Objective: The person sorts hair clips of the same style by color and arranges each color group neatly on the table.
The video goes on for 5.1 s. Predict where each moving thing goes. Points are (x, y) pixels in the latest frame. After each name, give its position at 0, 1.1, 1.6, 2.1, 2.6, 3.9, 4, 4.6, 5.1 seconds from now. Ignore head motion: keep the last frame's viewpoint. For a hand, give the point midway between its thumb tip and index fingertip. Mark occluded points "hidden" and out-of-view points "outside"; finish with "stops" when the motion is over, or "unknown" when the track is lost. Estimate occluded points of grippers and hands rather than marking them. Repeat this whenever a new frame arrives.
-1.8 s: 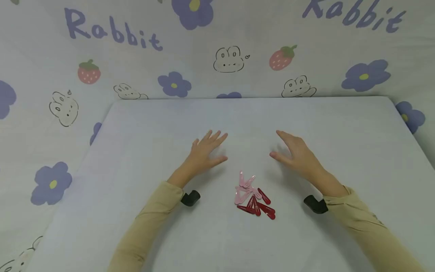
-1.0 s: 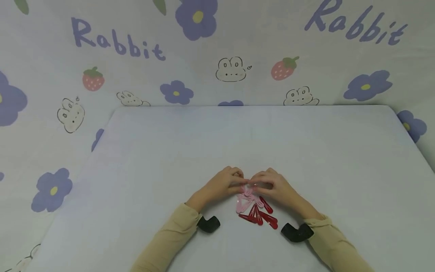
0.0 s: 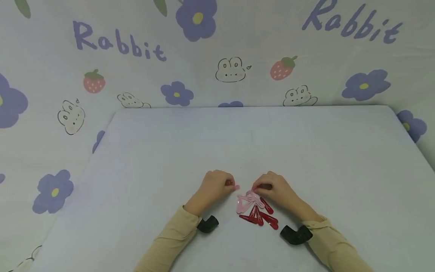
pink snap hair clip: (236, 187) (223, 145) (220, 136) (223, 134) (220, 134) stops
pink snap hair clip: (251, 192) (251, 190) (251, 189) (251, 188) (252, 185) (242, 140) (240, 138) (228, 134) (228, 133)
left hand: (238, 183) (226, 142) (225, 134) (225, 134) (224, 135) stops
right hand: (254, 185) (254, 184) (255, 183) (255, 183) (256, 182) (245, 140) (243, 138) (233, 135) (232, 135)

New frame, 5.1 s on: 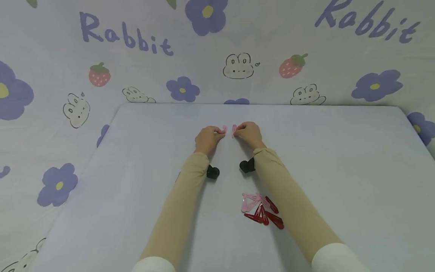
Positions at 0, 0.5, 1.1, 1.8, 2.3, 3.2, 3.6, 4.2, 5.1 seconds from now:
pink snap hair clip: (251, 196) (251, 196) (251, 196) (251, 196) (250, 197) (253, 197) (256, 196) (257, 194) (266, 171)
right hand: (238, 133) (238, 133) (242, 134) (255, 159) (256, 190) (258, 191) (260, 190) (258, 185) (265, 164)

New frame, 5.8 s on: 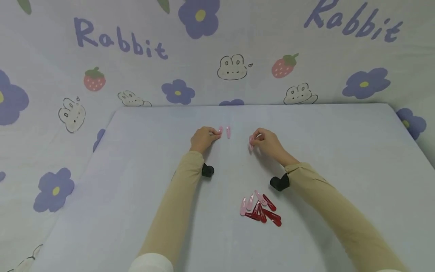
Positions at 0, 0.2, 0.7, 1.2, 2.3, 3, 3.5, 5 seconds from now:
pink snap hair clip: (251, 144) (247, 137) (239, 132) stops
right hand: (253, 140) (249, 134) (241, 130) (241, 130) (247, 135) (252, 153) (256, 189) (262, 185)

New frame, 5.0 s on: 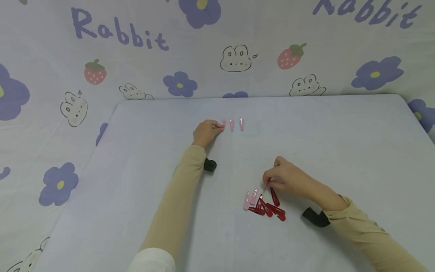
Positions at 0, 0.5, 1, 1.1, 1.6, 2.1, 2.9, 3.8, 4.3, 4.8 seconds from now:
pink snap hair clip: (266, 186) (266, 168) (258, 137) (257, 131) (253, 125) stops
right hand: (266, 181) (266, 168) (259, 136) (258, 131) (255, 124) (255, 125) (257, 122) (259, 151) (251, 184) (254, 191)

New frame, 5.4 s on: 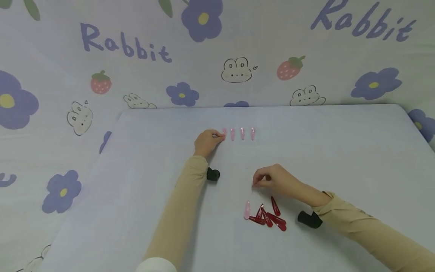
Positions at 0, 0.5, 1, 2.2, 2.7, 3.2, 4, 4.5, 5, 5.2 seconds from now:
pink snap hair clip: (254, 184) (262, 175) (263, 174) (262, 134) stops
right hand: (254, 181) (261, 171) (263, 169) (264, 134) (265, 134) (264, 133) (257, 132) (240, 190) (243, 205) (244, 204)

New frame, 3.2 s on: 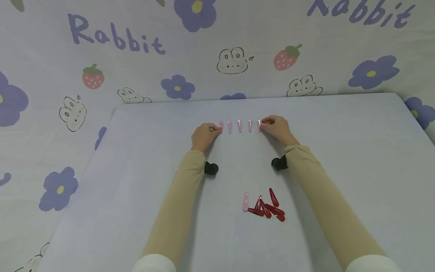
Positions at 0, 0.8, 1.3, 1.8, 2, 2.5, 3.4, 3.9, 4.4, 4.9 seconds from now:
pink snap hair clip: (246, 202) (246, 202) (246, 202) (246, 207) (245, 206) (241, 198) (247, 188) (264, 152) (268, 129) (269, 126)
right hand: (261, 126) (254, 125) (238, 183) (241, 198) (242, 197) (243, 195) (248, 181) (262, 147) (268, 127) (271, 124)

